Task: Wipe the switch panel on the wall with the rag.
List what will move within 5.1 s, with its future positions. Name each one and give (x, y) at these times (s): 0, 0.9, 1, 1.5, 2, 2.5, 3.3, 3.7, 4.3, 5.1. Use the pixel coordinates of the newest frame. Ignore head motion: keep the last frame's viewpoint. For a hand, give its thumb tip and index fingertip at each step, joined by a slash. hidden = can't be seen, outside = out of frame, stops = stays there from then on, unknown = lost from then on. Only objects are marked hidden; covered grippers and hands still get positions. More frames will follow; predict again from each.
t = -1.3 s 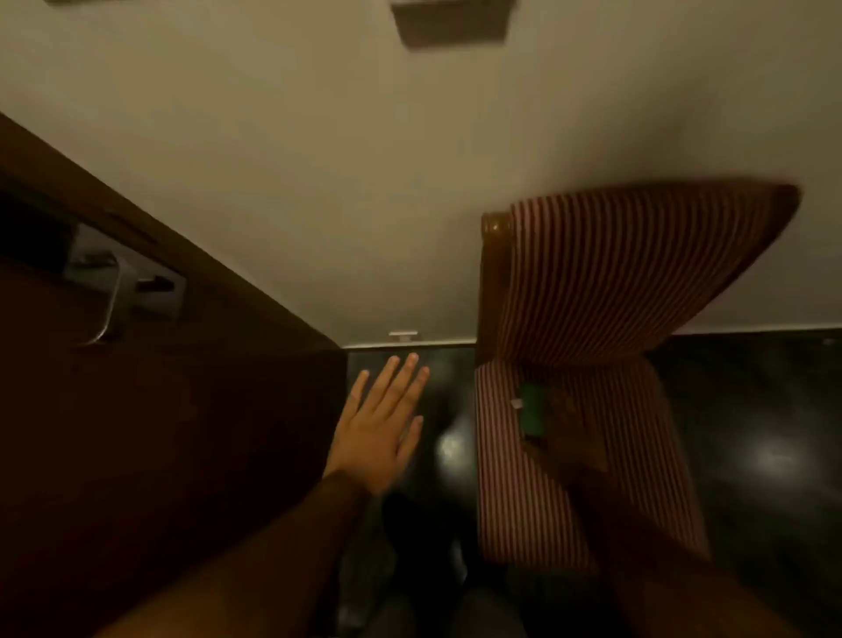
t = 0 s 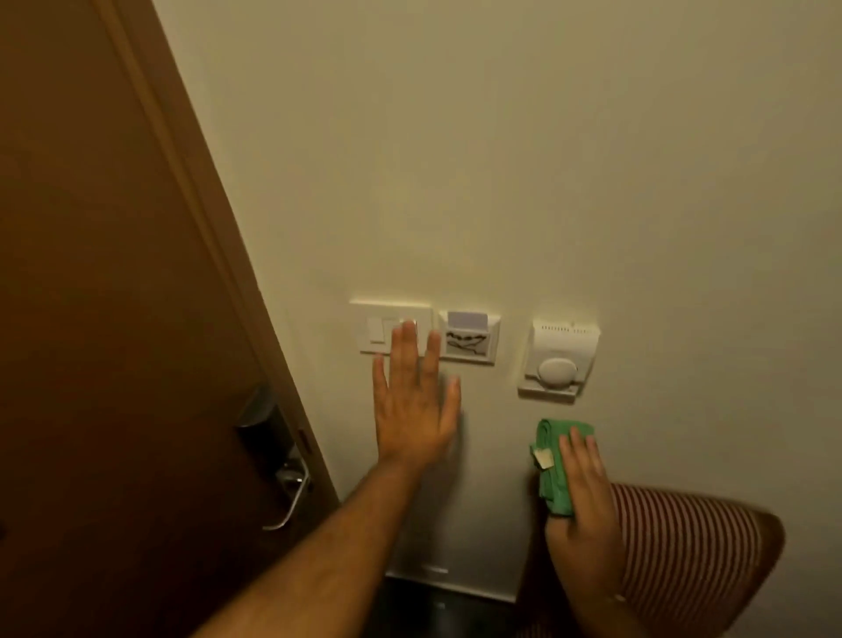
green folded rag: (563, 463) (443, 383) (443, 380) (438, 378) (436, 372) (438, 375) (482, 367) (451, 379) (466, 364) (445, 366)
left hand: (452, 376)/(423, 323) (432, 174)/(423, 115) (431, 172)/(421, 114) (431, 173)/(419, 124) (429, 175)/(419, 128) (428, 175)/(419, 128) (429, 177)/(416, 135) (428, 176)/(418, 135) (426, 178)/(417, 144) (429, 181)/(419, 146)
right hand: (566, 504)/(568, 438) (439, 398)/(442, 355) (441, 390)/(443, 353) (443, 391)/(435, 351) (436, 381)/(429, 346) (434, 385)/(423, 348) (470, 369)/(483, 341) (446, 391)/(436, 352) (451, 364)/(457, 338) (430, 372)/(428, 340)

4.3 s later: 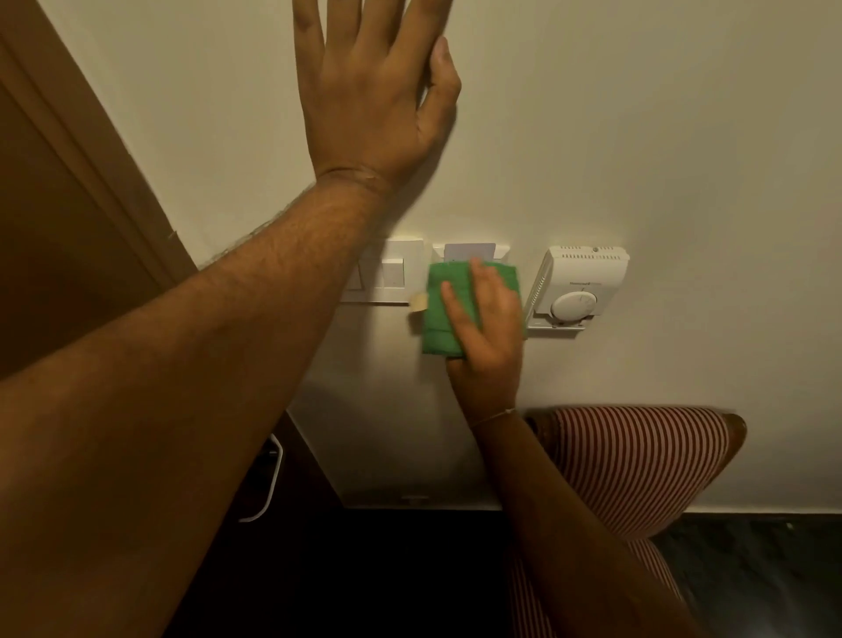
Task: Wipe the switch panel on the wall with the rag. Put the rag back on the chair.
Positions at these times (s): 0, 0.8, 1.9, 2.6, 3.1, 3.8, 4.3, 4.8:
green folded rag: (470, 308) (442, 313) (443, 314) (483, 331) (447, 318) (668, 163) (611, 390) (584, 574)
left hand: (419, 38)/outside (423, 42)/outside (418, 36)/outside (421, 39)/outside (417, 36)/outside (427, 55)/outside (528, 464)/(537, 395) (507, 586)/(505, 533)
right hand: (450, 309)/(457, 276) (423, 321)/(420, 282) (423, 314)/(415, 286) (455, 335)/(462, 302) (419, 323)/(417, 286) (628, 181)/(665, 105) (627, 420)/(594, 366) (589, 598)/(577, 556)

